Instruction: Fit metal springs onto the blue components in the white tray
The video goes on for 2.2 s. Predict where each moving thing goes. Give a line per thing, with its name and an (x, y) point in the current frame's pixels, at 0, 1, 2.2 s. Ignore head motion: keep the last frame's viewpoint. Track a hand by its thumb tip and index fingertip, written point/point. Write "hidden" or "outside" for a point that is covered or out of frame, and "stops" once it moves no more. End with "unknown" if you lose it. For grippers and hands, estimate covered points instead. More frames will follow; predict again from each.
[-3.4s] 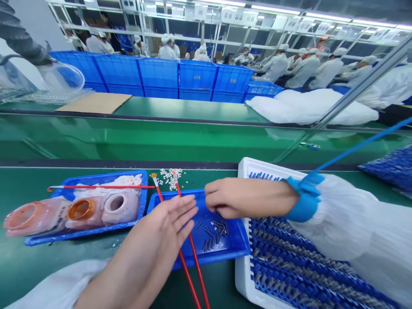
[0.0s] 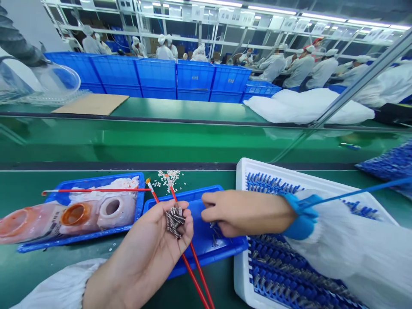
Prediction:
bunch of small metal springs: (174, 221) (172, 231) (209, 231)
left hand: (176, 204)/(183, 202) (181, 209)/(185, 211) (217, 205)/(225, 203)
right hand: (221, 224)/(214, 226) (215, 242)/(202, 221) (228, 229)/(208, 228)

